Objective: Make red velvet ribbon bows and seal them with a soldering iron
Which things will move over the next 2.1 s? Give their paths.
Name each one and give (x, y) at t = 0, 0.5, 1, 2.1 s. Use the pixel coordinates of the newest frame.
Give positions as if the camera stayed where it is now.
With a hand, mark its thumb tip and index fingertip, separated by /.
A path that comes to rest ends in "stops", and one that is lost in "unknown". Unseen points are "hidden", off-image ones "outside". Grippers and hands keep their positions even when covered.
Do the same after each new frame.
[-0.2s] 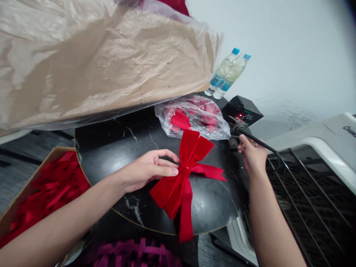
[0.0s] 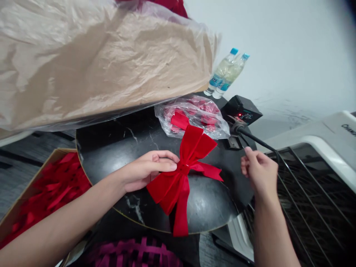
red velvet bow: (184, 167) (174, 181) (143, 211) (103, 250)
left hand: (179, 166)/(178, 162) (169, 179)/(171, 173) (136, 210)/(142, 201) unknown
right hand: (247, 149)/(247, 163) (175, 197)/(175, 194) (153, 212)/(149, 206) (140, 230)/outside

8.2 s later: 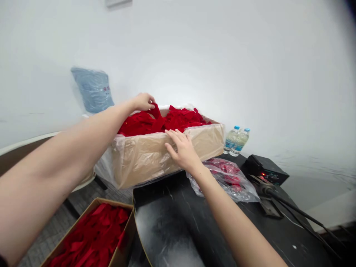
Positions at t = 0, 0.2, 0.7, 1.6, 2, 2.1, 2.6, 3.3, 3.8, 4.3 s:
red velvet bow: (155, 113) (152, 100) (138, 69) (172, 194) hidden hidden hidden hidden hidden hidden
red velvet bow: hidden hidden (161, 109) (199, 187) (264, 198) (243, 260) (206, 231) (205, 225) stops
short red velvet ribbon strip: hidden hidden hidden hidden hidden hidden (207, 180) (209, 178) (226, 177) (233, 192)
left hand: (156, 108)/(154, 106) (152, 78)/(150, 79) outside/(127, 6) (176, 193)/(182, 155) unknown
right hand: (168, 144)/(165, 131) (173, 125)/(173, 115) (160, 77)/(157, 73) (205, 183)/(198, 177) (278, 198)/(276, 183) (247, 259)/(253, 242) (210, 186)/(208, 179) (214, 180)/(211, 180) (230, 177)/(228, 180) (238, 193)/(236, 187)

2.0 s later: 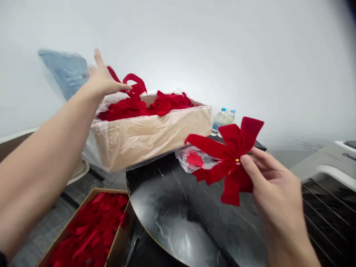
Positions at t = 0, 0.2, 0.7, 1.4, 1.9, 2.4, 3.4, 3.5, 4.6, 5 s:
red velvet bow: (235, 161) (214, 208) (191, 198) (191, 193) stops
short red velvet ribbon strip: hidden hidden (195, 159) (196, 156) (211, 153) (215, 165) (220, 212) (222, 215) (220, 231) (222, 234)
right hand: (244, 157)/(246, 148) (217, 206)/(223, 195) (197, 163)/(196, 158) (200, 157)/(198, 158) (214, 153)/(213, 156) (219, 165)/(218, 161) (228, 220)/(236, 221) (230, 222)/(242, 225) (224, 235)/(219, 225) (224, 243)/(216, 235)

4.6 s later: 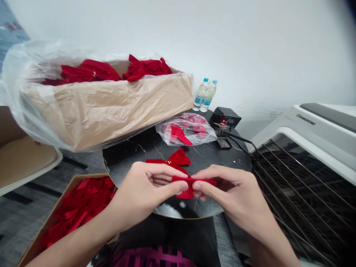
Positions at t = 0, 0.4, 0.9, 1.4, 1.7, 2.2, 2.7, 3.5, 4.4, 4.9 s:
red velvet bow: (169, 163) (169, 163) (169, 163) (169, 164) (172, 165) (183, 164) (190, 164) (190, 165) (190, 169) (192, 170)
short red velvet ribbon strip: (190, 182) (192, 184) (184, 199) (184, 176) (185, 172) (205, 176) (197, 169) (188, 167) (190, 170) (191, 170)
left hand: (188, 188)/(191, 177) (189, 189)/(194, 178) (184, 199)/(189, 206) (170, 168)/(168, 160) (173, 170)/(171, 162) (183, 156)/(180, 161) (190, 159)/(183, 164) (188, 165)/(183, 162) (188, 166)/(183, 166) (189, 166)/(185, 166)
right hand: (193, 184)/(190, 178) (193, 191)/(187, 186) (188, 202)/(186, 209) (185, 176)/(183, 178) (186, 173)/(187, 178) (207, 177)/(211, 182) (199, 178)/(197, 180) (191, 174)/(188, 176) (192, 174)/(191, 178) (195, 174)/(196, 181)

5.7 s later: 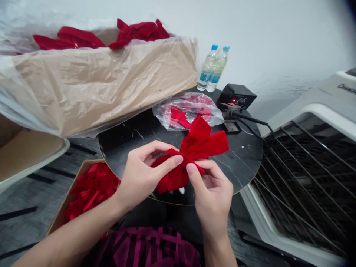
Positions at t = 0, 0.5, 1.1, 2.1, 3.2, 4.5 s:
short red velvet ribbon strip: (184, 158) (184, 158) (185, 161) (186, 163) stops
right hand: (188, 164)/(190, 167) (189, 165)/(189, 165) (187, 169)/(189, 167) (189, 172)/(192, 173) (194, 172)/(199, 169) (195, 170)/(199, 172)

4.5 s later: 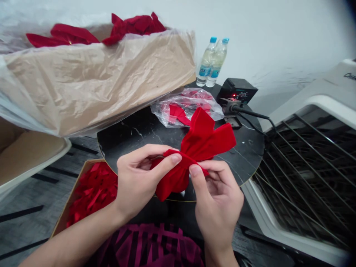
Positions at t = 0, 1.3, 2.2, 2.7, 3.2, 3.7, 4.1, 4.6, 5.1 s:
red velvet bow: (186, 156) (189, 160) (192, 168) (188, 201) (188, 190) (176, 167) (166, 158) (169, 172) (174, 173)
short red velvet ribbon strip: (185, 159) (187, 161) hidden hidden hidden (185, 173) (173, 161) (178, 183) (179, 182)
left hand: (177, 154)/(177, 152) (186, 160)/(182, 157) (172, 158)/(173, 156) (188, 197)/(182, 207) (188, 190)/(180, 190) (175, 171)/(167, 171) (163, 154)/(163, 154) (169, 175)/(162, 176) (177, 178)/(164, 174)
right hand: (192, 166)/(196, 168) (193, 164)/(196, 162) (195, 181)/(192, 180) (198, 234)/(209, 243) (209, 222)/(198, 216) (208, 212)/(213, 219) (183, 254)/(179, 233) (180, 184)/(174, 179) (175, 177)/(176, 181)

